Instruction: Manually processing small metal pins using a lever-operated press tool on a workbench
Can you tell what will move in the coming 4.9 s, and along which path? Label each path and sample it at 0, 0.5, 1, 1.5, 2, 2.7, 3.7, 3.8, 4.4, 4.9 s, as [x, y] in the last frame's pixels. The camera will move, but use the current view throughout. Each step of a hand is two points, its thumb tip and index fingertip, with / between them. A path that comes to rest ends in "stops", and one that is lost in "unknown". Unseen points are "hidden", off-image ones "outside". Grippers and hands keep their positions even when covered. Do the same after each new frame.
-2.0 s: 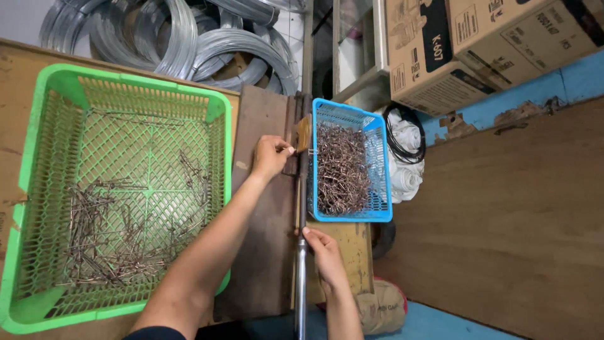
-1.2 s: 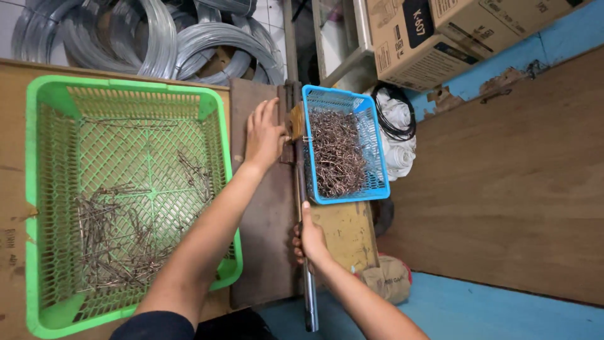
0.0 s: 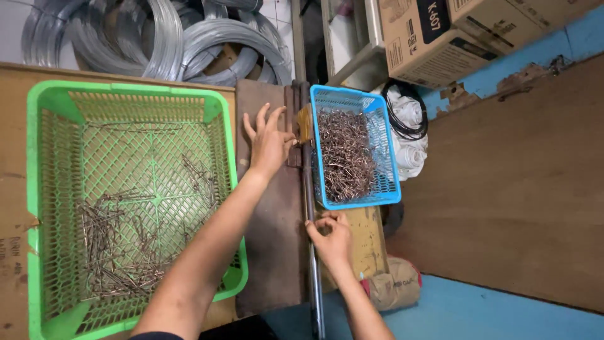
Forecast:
steel press lever: [311, 242] [335, 231] [310, 240] [309, 247] stops
thin metal pins: [298, 143] [304, 155] [293, 189] [309, 209] [372, 151] hidden hidden hidden hidden hidden
thin metal pins: hidden hidden hidden hidden hidden hidden [147, 225] [150, 219] [210, 208] [254, 195]
left hand: [295, 143]/[295, 140] [299, 156]/[299, 151] [283, 192]/[281, 188] [303, 213]/[302, 207] [365, 151]/[365, 149] [210, 211]/[209, 208] [138, 229]/[126, 213] [140, 228]/[133, 217] [196, 217]/[195, 207] [239, 199]/[238, 192]
right hand: [308, 224]/[316, 228] [330, 216]/[334, 220] [306, 225]/[311, 228] [326, 215]/[331, 208] [377, 153]/[383, 155] [256, 182]/[257, 172] [150, 228]/[152, 220] [162, 213]/[165, 209] [216, 207]/[214, 208] [298, 205]/[311, 196]

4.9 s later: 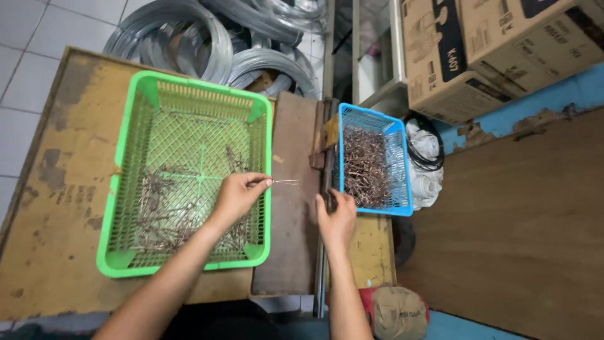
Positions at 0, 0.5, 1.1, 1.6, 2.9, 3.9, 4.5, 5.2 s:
steel press lever: [322, 236] [328, 230] [352, 218] [349, 220] [330, 242] [325, 242] [329, 238] [353, 222]
thin metal pins: [283, 181] [319, 142] [312, 141] [319, 144] [326, 142] [328, 143] [323, 145] [328, 153]
left hand: [270, 183]/[270, 178] [309, 140]/[310, 136] [301, 137]/[298, 136] [311, 141]/[309, 139] [325, 138]/[325, 141] [326, 143]/[325, 142] [324, 141]/[323, 146] [322, 155]/[323, 152]
right hand: [318, 197]/[330, 192] [327, 216]/[334, 224] [350, 206]/[356, 212] [347, 208]/[351, 214] [338, 195]/[323, 224] [330, 199]/[318, 228] [327, 213]/[334, 220] [349, 204]/[353, 208]

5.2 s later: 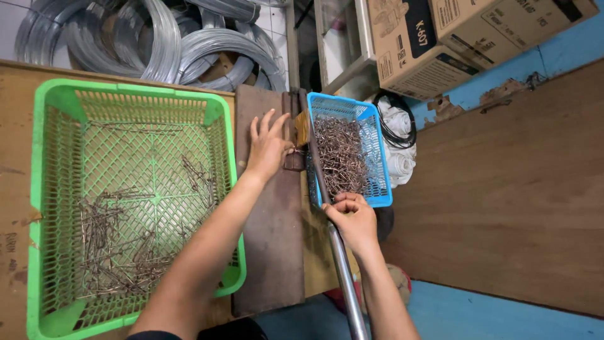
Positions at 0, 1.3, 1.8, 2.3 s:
steel press lever: [332, 226] [303, 232] stops
left hand: [293, 152]/[293, 149] [348, 171]/[348, 167] [314, 172]/[312, 168] [150, 226]/[146, 210]
right hand: [326, 208]/[331, 212] [357, 176]/[366, 178] [331, 175]/[333, 170] [160, 227]/[160, 213]

